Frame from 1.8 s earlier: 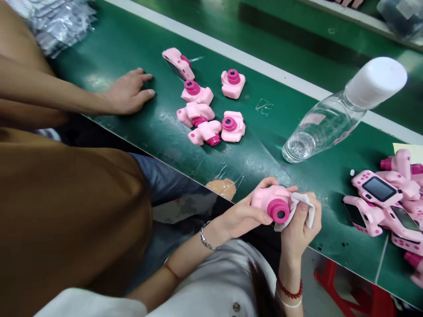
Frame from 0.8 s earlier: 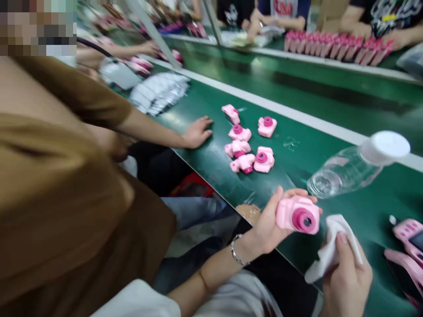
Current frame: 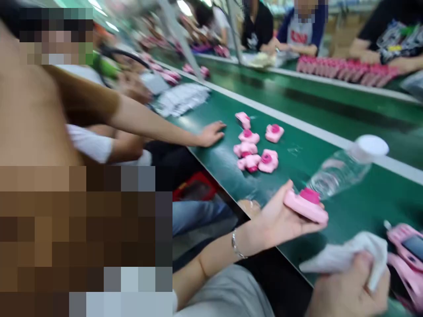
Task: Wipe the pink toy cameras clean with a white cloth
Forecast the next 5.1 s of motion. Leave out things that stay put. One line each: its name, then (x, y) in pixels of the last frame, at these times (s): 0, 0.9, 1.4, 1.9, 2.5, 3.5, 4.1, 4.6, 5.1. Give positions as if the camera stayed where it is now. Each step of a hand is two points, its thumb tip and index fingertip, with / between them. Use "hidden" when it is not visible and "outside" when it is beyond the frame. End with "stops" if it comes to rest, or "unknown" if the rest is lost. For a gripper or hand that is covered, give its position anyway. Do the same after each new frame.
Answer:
white cloth: (347, 254) (343, 244) (303, 230) (341, 250) (343, 254) (324, 245) (334, 242) (318, 238) (310, 232)
pink toy camera: (306, 206) (290, 206) (288, 212) (294, 226) (303, 231) (303, 221) (304, 219) (305, 217) (313, 228)
left hand: (295, 189)/(323, 205) (284, 193)/(302, 197) (285, 198)/(300, 207) (279, 223)/(297, 208) (286, 255)/(327, 205) (297, 202)/(318, 205) (307, 203)/(308, 199) (312, 205)/(309, 198) (325, 259)/(319, 213)
right hand: (341, 243)/(348, 232) (353, 234)/(347, 232) (305, 226)/(300, 219) (357, 225)/(352, 252) (361, 232)/(352, 258) (339, 223)/(329, 243) (342, 228)/(332, 233) (320, 232)/(320, 230) unknown

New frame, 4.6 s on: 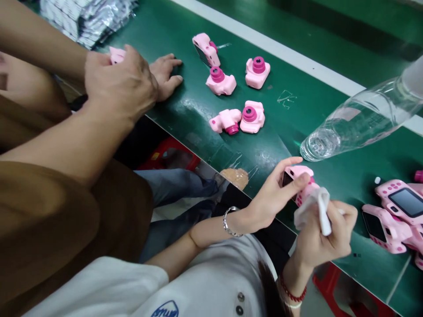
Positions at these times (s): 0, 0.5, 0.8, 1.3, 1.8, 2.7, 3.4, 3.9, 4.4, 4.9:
white cloth: (314, 209) (305, 202) (300, 199) (352, 194) (317, 201) (340, 215) (350, 216) (352, 226) (355, 236) (333, 208)
pink toy camera: (299, 185) (317, 201) (308, 192) (312, 209) (309, 210) (322, 212) (326, 209) (416, 193) stops
pink toy camera: (252, 116) (252, 116) (252, 116) (252, 116) (252, 116) (252, 116) (252, 116) (252, 116) (264, 142) (300, 201)
left hand: (311, 172)/(303, 160) (320, 231)/(316, 180) (308, 213)/(322, 185) (307, 233)/(317, 188) (311, 231)/(322, 194) (314, 242)/(323, 175) (305, 221)/(316, 179) (268, 132)/(274, 113) (273, 142)/(265, 109) (312, 226)/(304, 182)

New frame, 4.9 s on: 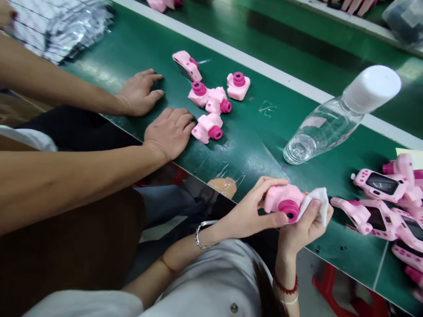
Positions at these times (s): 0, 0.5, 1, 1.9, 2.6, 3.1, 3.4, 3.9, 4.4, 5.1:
white cloth: (315, 204) (318, 214) (295, 223) (319, 224) (306, 191) (298, 193) (294, 194) (322, 215) (292, 197) (300, 209)
pink toy camera: (284, 202) (275, 200) (271, 180) (279, 177) (277, 179) (263, 183) (264, 191) (278, 200) (277, 200) (284, 182)
left hand: (295, 224)/(288, 183) (268, 193)/(297, 185) (261, 159)/(289, 171) (260, 160)/(297, 171) (261, 160)/(293, 171) (262, 167)/(280, 179) (263, 174)/(276, 183) (284, 218)/(295, 163) (286, 218)/(303, 164) (284, 164)/(284, 162)
right hand: (314, 199)/(307, 199) (326, 204)/(317, 210) (288, 210)/(288, 210) (328, 202)/(332, 217) (304, 182)/(302, 182) unknown

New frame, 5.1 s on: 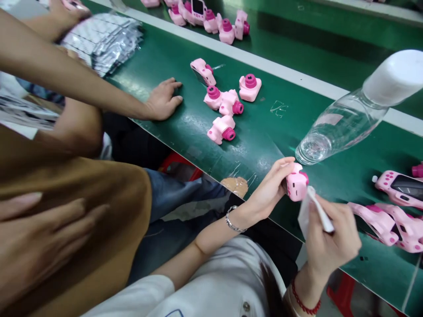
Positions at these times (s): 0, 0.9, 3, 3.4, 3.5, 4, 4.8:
white cloth: (313, 211) (322, 190) hidden (311, 138) (302, 91) hidden hidden
clear plastic bottle: (354, 114) (354, 114) outside hidden hidden hidden hidden
pink toy camera: (296, 182) (296, 209) (268, 165) (268, 165) (268, 165) hidden hidden
pink toy camera: hidden hidden (248, 15) (248, 15) (254, 20) (274, 37) (257, 66)
pink toy camera: hidden hidden (231, 2) (231, 2) (231, 2) (246, 13) outside
left hand: (296, 163)/(295, 162) (308, 230)/(317, 190) (371, 197)/(388, 155) (329, 55)/(331, 47) (288, 16)/(288, 10) (254, 20)/(253, 15) (255, 27)/(258, 19)
right hand: (305, 200)/(301, 195) (318, 183)/(314, 181) unknown

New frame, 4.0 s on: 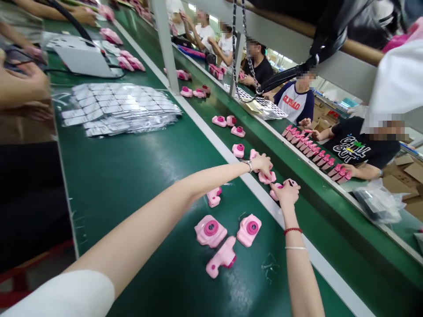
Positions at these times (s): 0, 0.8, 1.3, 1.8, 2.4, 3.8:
white cloth: hidden hidden (302, 301) (266, 188) (279, 248) (264, 176)
pink toy camera: (279, 190) (267, 233) (254, 280) (248, 295) (242, 313) (242, 313)
pink toy camera: (266, 176) (271, 187) (250, 215) (232, 247) stops
pink toy camera: (255, 156) (255, 156) (255, 156) (266, 168) (257, 226) (257, 238)
pink toy camera: (239, 151) (239, 151) (239, 151) (251, 162) (226, 189) (221, 206)
pink toy camera: (238, 131) (238, 131) (238, 131) (238, 131) (238, 131) (255, 158)
pink toy camera: (219, 121) (219, 121) (219, 121) (219, 121) (219, 121) (239, 144)
left hand: (268, 174)/(268, 168) (271, 194)/(274, 186) (237, 231)/(249, 215) (257, 167)/(256, 160) (229, 204)/(231, 193) (245, 147)/(242, 143)

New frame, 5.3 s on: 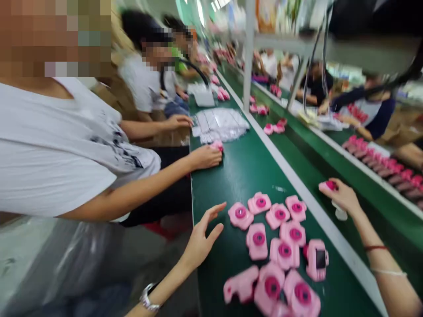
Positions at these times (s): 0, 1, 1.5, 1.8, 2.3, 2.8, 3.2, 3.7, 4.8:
left hand: (220, 223)/(225, 206) outside unknown

